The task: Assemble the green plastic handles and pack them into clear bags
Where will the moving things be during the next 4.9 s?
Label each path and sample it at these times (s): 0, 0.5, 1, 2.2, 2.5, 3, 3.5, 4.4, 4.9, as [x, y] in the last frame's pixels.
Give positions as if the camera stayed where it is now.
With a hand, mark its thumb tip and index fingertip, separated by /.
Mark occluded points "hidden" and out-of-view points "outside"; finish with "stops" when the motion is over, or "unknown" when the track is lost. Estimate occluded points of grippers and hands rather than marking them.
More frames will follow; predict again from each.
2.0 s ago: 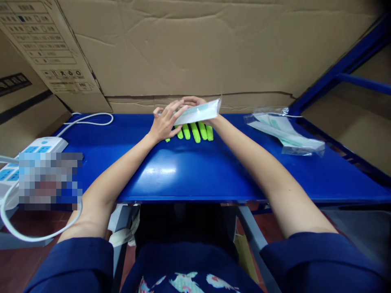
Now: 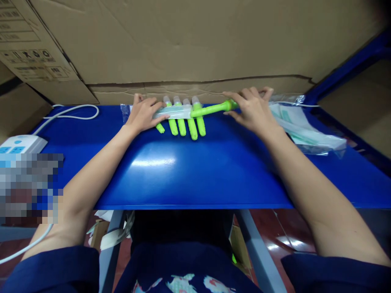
clear plastic bag with paper insert: [161, 112] [159, 124] [157, 121] [163, 125] [165, 124] [165, 124] [165, 127] [175, 131] [186, 158]
green handle with clear cap: [217, 107] [194, 118] [188, 119] [166, 125] [167, 124] [171, 123] [173, 125] [177, 133] [190, 153]
left hand: [169, 117]/[166, 107] [184, 130]/[183, 112] [181, 125]/[181, 114] [188, 132]/[190, 114] [188, 133]/[187, 114] [185, 125]/[181, 117] [187, 124]/[181, 121] [196, 113]/[183, 120] [191, 113]/[188, 122]
right hand: [223, 111]/[222, 97] [201, 125]/[202, 109] [204, 127]/[206, 115] [199, 122]/[202, 116] [201, 117]/[204, 122] [200, 116]/[205, 123] [199, 120]/[202, 126] [199, 114]/[207, 95] [192, 124]/[193, 123]

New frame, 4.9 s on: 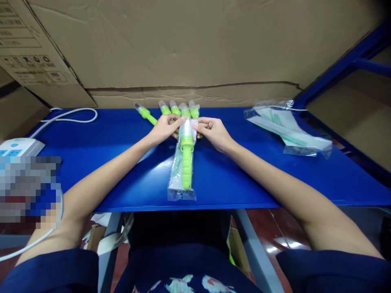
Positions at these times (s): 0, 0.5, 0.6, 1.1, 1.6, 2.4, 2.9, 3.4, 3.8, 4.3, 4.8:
clear plastic bag with paper insert: [183, 160] [184, 162] [184, 161] [184, 160] [187, 164] [190, 165] [188, 168] [190, 167] [191, 167] [191, 163] [214, 116]
green handle with clear cap: [187, 155] [187, 155] [187, 155] [187, 155] [188, 157] [190, 158] [190, 159] [191, 159] [192, 159] [191, 155] [214, 114]
left hand: [188, 116]/[185, 125] [186, 118]/[180, 114] [187, 118]/[179, 114] [186, 120]/[184, 119] [185, 123]/[183, 119] [187, 126]/[178, 124] [189, 125]/[179, 117] [190, 123]/[183, 135] [191, 121]/[186, 131] [186, 117]/[180, 129] [157, 101]/[160, 109]
right hand: [188, 127]/[190, 126] [188, 125]/[188, 120] [188, 123]/[188, 121] [188, 126]/[189, 124] [189, 127]/[184, 122] [193, 121]/[197, 125] [186, 124]/[185, 130] [188, 124]/[190, 131] [191, 124]/[192, 132] [195, 120]/[187, 134] [203, 115]/[208, 109]

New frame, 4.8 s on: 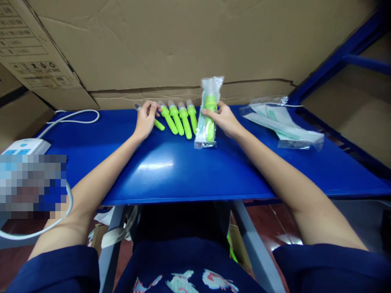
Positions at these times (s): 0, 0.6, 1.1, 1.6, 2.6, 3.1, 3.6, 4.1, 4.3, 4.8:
clear plastic bag with paper insert: [208, 113] [209, 121] stops
green handle with clear cap: [210, 112] [211, 120] stops
green handle with clear cap: [152, 120] [152, 120] [151, 122] [150, 122] [146, 101] [174, 93] [175, 107] [185, 101] [187, 109] [196, 117]
clear plastic bag with paper insert: hidden hidden [265, 117] [229, 99] [174, 122] [181, 124] [179, 126] [169, 115] [158, 117] [149, 123]
left hand: [156, 100]/[159, 109] [143, 114]/[145, 108] [144, 119]/[147, 110] [145, 120]/[151, 115] [149, 107]/[148, 100] [179, 108]/[175, 104] [176, 107]/[171, 108] [172, 122]/[174, 118] [164, 117]/[162, 116] [173, 130]/[169, 114]
right hand: [200, 113]/[205, 107] [207, 117]/[211, 115] [240, 118]/[249, 107] [219, 106]/[211, 105] [211, 108]/[202, 108] [186, 126]/[187, 108] [183, 130]/[183, 113] [192, 118]/[186, 101] [197, 120]/[189, 105] [210, 122]/[202, 112]

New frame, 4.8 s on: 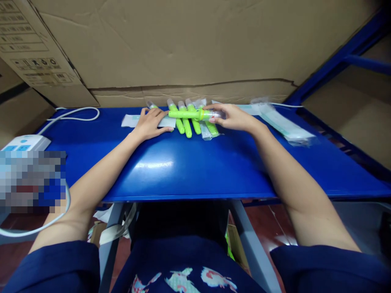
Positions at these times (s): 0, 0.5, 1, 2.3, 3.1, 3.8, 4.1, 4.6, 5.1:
green handle with clear cap: [194, 115] [201, 111] [198, 115] [198, 119] [194, 119] [185, 120] [179, 124] [176, 125] [169, 125]
clear plastic bag with paper insert: [148, 121] [144, 121] [145, 123] [144, 123] [149, 126] [152, 130] [158, 131] [163, 132] [164, 129]
left hand: [173, 128]/[169, 113] [171, 124]/[162, 108] [173, 121]/[163, 108] [167, 127]/[163, 128] [170, 119]/[172, 118] [173, 123]/[171, 120] [179, 127]/[176, 123] [182, 129]/[180, 121] [181, 124]/[180, 118]
right hand: [209, 121]/[201, 111] [212, 119]/[206, 105] [210, 123]/[203, 110] [210, 124]/[203, 116] [203, 124]/[196, 113] [195, 126]/[197, 115] [188, 127]/[190, 118] [185, 129]/[187, 120] [184, 127]/[187, 113]

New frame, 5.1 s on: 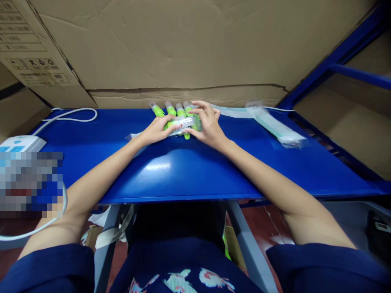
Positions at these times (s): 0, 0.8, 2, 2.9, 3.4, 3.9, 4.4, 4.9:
green handle with clear cap: [167, 127] [164, 128] [165, 129] [179, 144] [188, 153] [190, 156] [191, 156] [190, 154]
clear plastic bag with paper insert: [162, 131] [160, 131] [166, 131] [182, 147] [193, 157] [195, 160] [196, 160] [194, 157]
left hand: [180, 126]/[178, 120] [179, 129]/[178, 120] [157, 95]/[165, 107] [168, 114]/[164, 114] [186, 120]/[185, 121] [186, 123]/[186, 123] [186, 126]/[185, 122] [184, 121]/[184, 120]
right hand: [182, 129]/[185, 115] [188, 124]/[190, 125] [186, 122]/[184, 125] [178, 135]/[185, 139] [181, 127]/[184, 118] [185, 124]/[187, 121] [185, 113]/[184, 125] [181, 125]/[184, 123]

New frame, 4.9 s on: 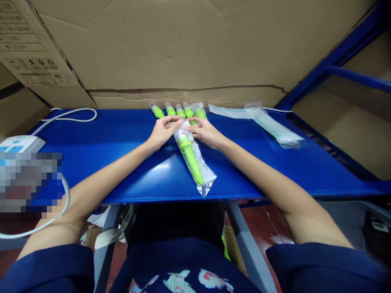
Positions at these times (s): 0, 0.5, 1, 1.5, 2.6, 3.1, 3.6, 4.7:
green handle with clear cap: [189, 154] [191, 152] [191, 155] [189, 155] [142, 117] [144, 123] [142, 121] [140, 116]
clear plastic bag with paper insert: [194, 157] [194, 155] [194, 159] [193, 160] [143, 118] [147, 124] [144, 123] [142, 115]
clear plastic bag with paper insert: [232, 112] [232, 112] [232, 112] [232, 112] [232, 112] [232, 112] [232, 112] [236, 104]
left hand: [184, 121]/[184, 120] [184, 113]/[179, 131] [187, 116]/[182, 131] [185, 118]/[181, 130] [146, 102]/[142, 108] [149, 117]/[143, 115] [144, 112]/[140, 108] [167, 125]/[166, 126]
right hand: [181, 126]/[184, 123] [183, 123]/[187, 123] [184, 119]/[186, 126] [188, 124]/[193, 128] [194, 111]/[196, 114] [213, 105]/[213, 103] [210, 107]/[209, 107] [222, 110]/[217, 100]

